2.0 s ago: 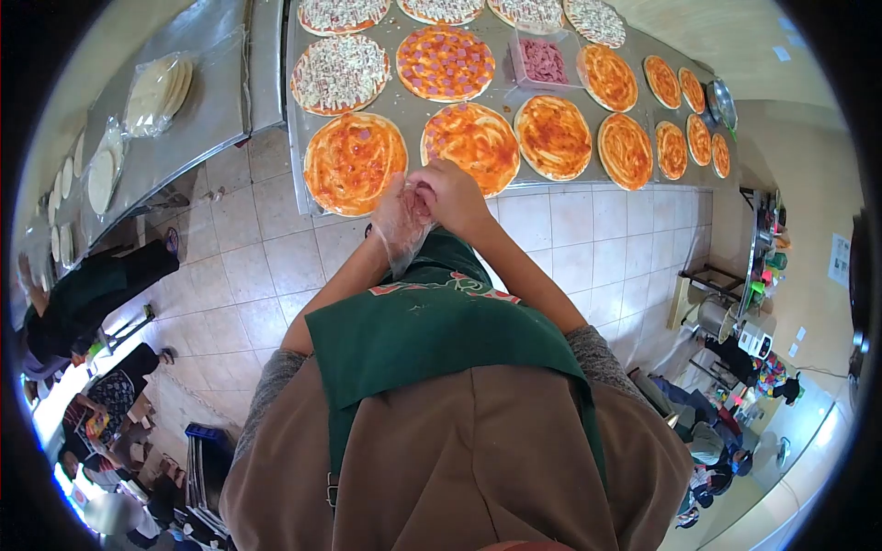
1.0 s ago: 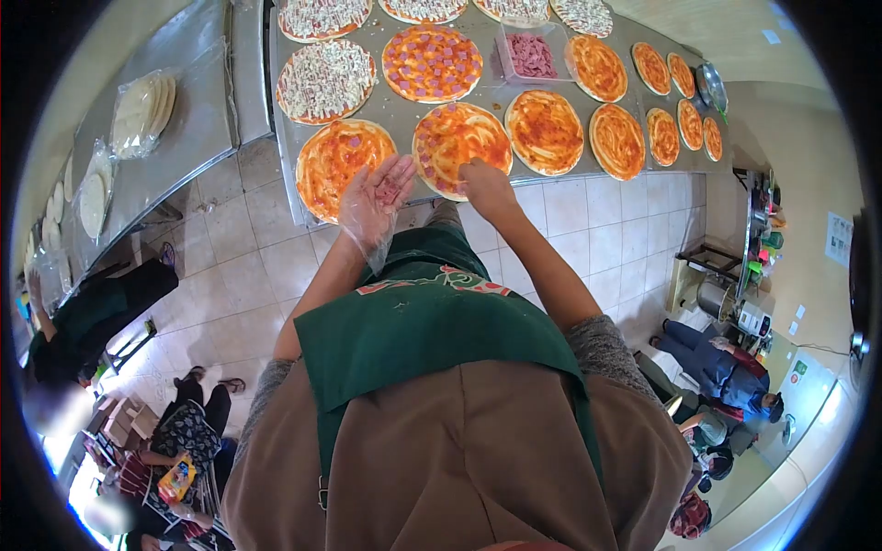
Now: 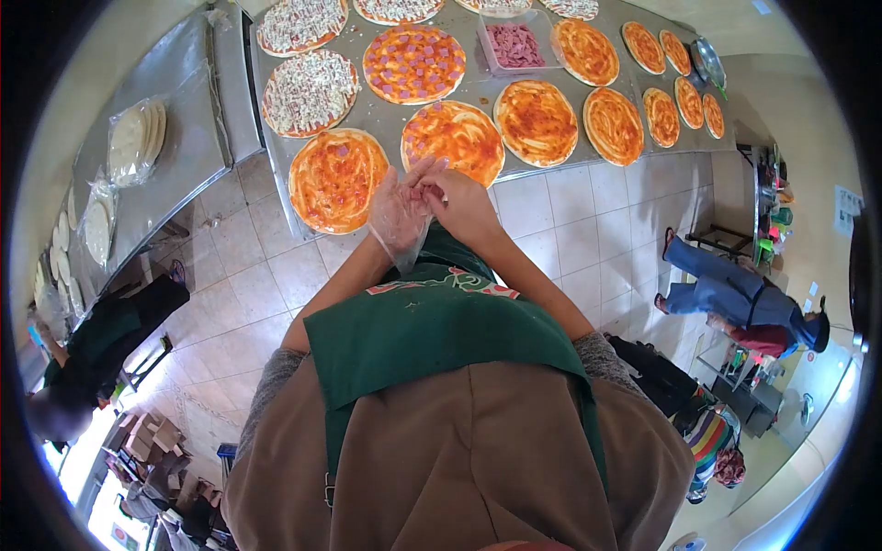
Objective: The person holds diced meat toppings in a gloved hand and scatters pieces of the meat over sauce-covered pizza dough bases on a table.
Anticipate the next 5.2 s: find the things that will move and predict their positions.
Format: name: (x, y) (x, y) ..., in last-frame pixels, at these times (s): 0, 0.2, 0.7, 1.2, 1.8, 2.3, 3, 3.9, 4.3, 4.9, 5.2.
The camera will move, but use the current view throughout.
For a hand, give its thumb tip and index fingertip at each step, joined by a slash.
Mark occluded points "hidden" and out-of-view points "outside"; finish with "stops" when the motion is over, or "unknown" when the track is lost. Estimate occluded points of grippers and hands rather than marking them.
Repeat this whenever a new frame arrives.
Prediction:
handful of diced pink meat: (418, 197) (432, 189) (409, 184) (403, 186) (406, 187) (404, 187) (405, 185) (406, 183) (410, 177) stops
left hand: (389, 166)/(434, 160) (398, 167)/(441, 162) (381, 162)/(420, 155) (374, 164)/(414, 156) (378, 163)/(417, 155) (376, 163)/(414, 155) (379, 163)/(416, 153) (381, 160)/(419, 152) (384, 155)/(423, 148) stops
right hand: (429, 194)/(426, 182) (446, 184)/(437, 176) (495, 176)/(494, 176) (491, 173)/(497, 175) (504, 166)/(501, 165) (500, 163)/(507, 163) (505, 156)/(502, 153) (502, 150)/(509, 147) (506, 142)/(506, 138) (502, 146)/(508, 144) (495, 159)/(504, 157)

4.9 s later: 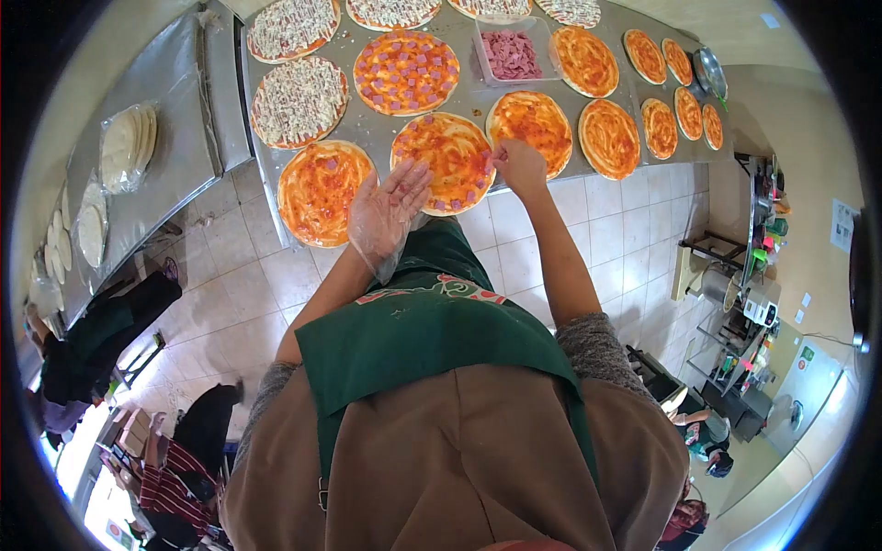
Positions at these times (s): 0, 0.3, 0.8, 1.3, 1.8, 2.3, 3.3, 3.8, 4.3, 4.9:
handful of diced pink meat: (398, 196) (400, 196) (397, 200) (406, 201) (422, 191) (497, 140) (486, 124) (481, 123) (463, 119) hidden
left hand: (373, 171)/(413, 163) (377, 171)/(416, 164) (371, 174)/(411, 165) (372, 170)/(427, 162) (367, 172)/(425, 163) (328, 174)/(374, 157) (282, 188)/(319, 157) (258, 204)/(288, 168) (214, 298)/(219, 272) (273, 347)/(281, 333)
right hand: (493, 162)/(499, 160) (486, 175)/(494, 173) (493, 166)/(493, 164) (414, 202)/(409, 188) (428, 188)/(423, 181) (486, 141)/(490, 139) (478, 129)/(479, 128) (473, 128)/(478, 127) (457, 120)/(461, 116) (331, 170)/(339, 162)

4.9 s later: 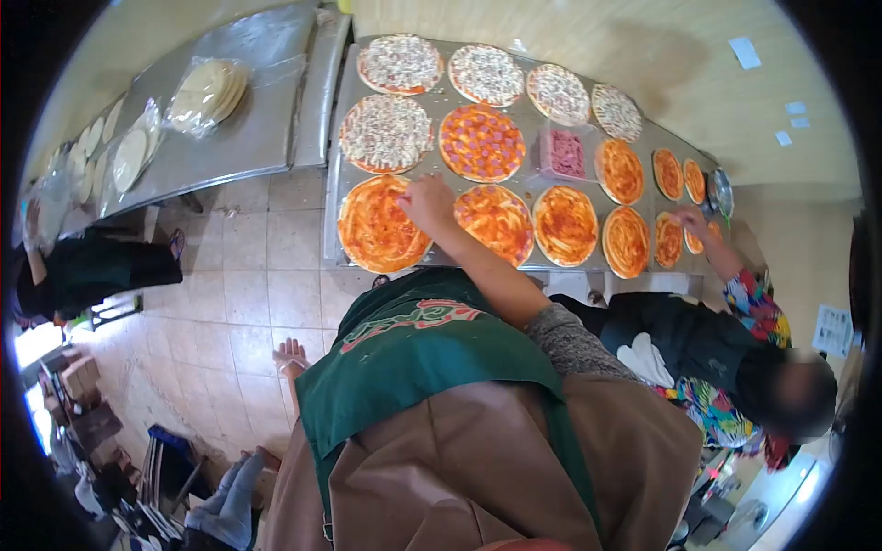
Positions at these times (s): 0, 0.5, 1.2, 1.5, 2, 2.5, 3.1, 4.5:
handful of diced pink meat: hidden hidden hidden hidden (584, 161) (585, 152) (416, 217) (434, 233)
left hand: (268, 353)/(278, 342) (264, 336)/(276, 326) (273, 317)/(285, 310) (274, 322)/(285, 314) (266, 314)/(275, 304) (264, 287)/(269, 277) (410, 196)/(428, 191) (424, 213)/(439, 210)
right hand: (404, 202)/(413, 198) (401, 201)/(410, 202) (522, 177)/(528, 178) (562, 151)/(564, 142) (587, 144)/(581, 141) (593, 133)/(588, 136) (411, 211)/(408, 204) (454, 220)/(447, 215)

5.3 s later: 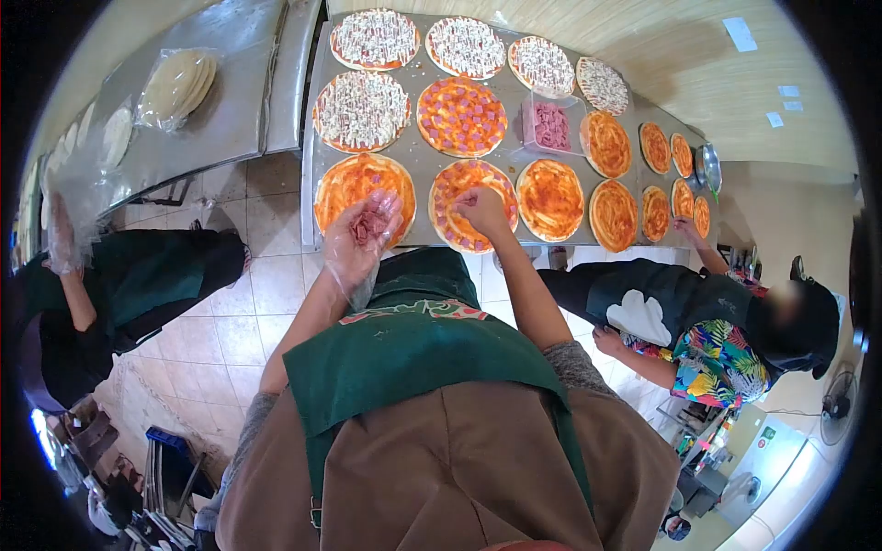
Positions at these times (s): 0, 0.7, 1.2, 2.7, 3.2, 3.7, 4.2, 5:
right hand: (455, 209)/(459, 203) (461, 219)/(463, 215) (472, 223)/(473, 219) (491, 230)/(489, 228) (494, 225)/(502, 225) (504, 223)/(504, 222) (510, 207)/(509, 206) (517, 194)/(515, 193)

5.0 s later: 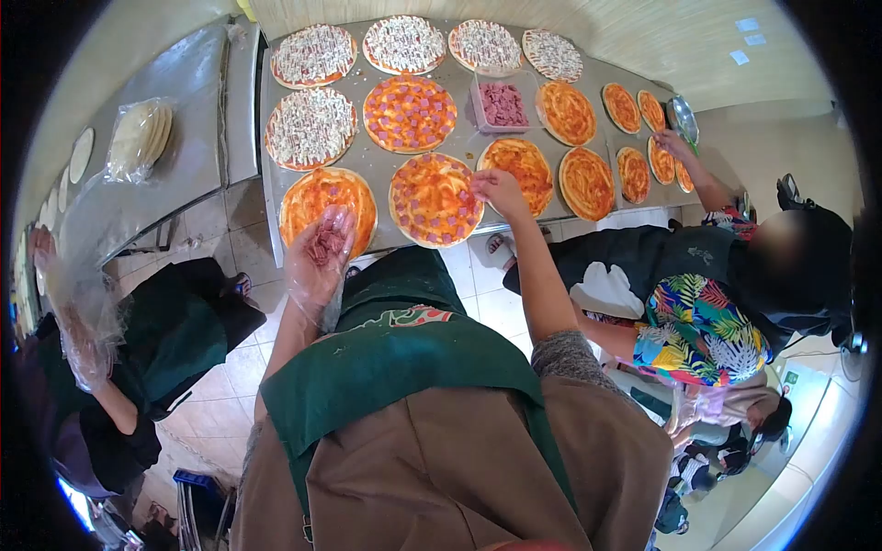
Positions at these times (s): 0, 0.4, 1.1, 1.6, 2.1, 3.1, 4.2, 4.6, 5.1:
handful of diced pink meat: (325, 244) (329, 242) (326, 234) (325, 236) (324, 238) (311, 247) (345, 240) (340, 233) (347, 226)
left hand: (313, 223)/(333, 208) (317, 219)/(336, 204) (314, 213)/(333, 197) (312, 216)/(330, 199) (309, 218)/(327, 202) (294, 228)/(313, 210) (332, 220)/(351, 207) (323, 214)/(343, 198) (331, 213)/(351, 199)
right hand: (476, 180)/(474, 179) (462, 181)/(463, 176) (460, 165)/(458, 165) (449, 167)/(453, 166) (435, 157)/(438, 153) (420, 172)/(424, 166) (415, 190)/(422, 187) (346, 238)/(353, 219) (365, 216)/(358, 209)

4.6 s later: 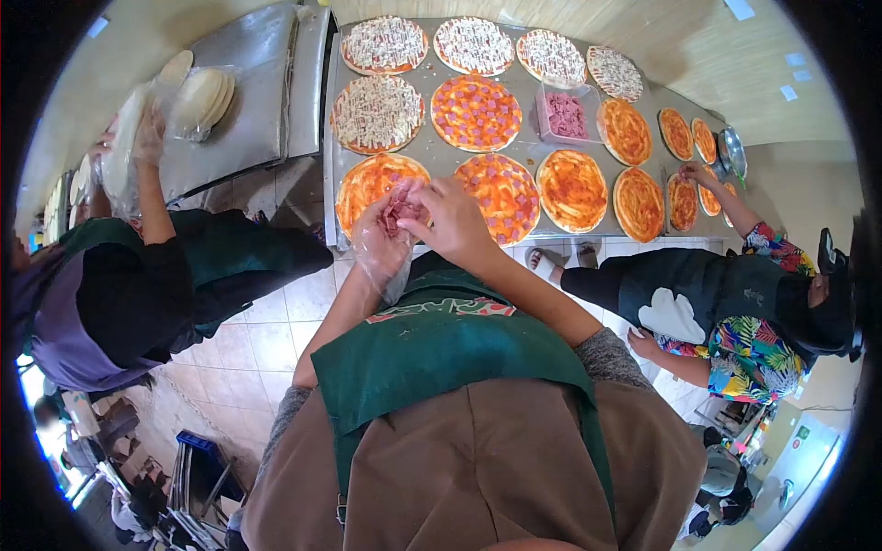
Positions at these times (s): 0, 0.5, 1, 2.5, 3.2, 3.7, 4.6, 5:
handful of diced pink meat: (402, 214) (408, 209) (415, 209) (387, 210) (386, 207) (382, 204) (416, 209) (418, 215)
left hand: (387, 194)/(409, 180) (394, 194)/(415, 184) (407, 188)/(427, 179) (378, 191)/(399, 176) (376, 185)/(398, 171) (370, 183)/(393, 169) (405, 191)/(431, 181) (408, 195)/(434, 188)
right hand: (408, 218)/(418, 201) (429, 202)/(421, 194) (482, 186)/(476, 176) (517, 178)/(519, 173) (514, 187)/(516, 183) (525, 185)/(529, 186) (435, 202)/(440, 192) (436, 213)/(438, 207)

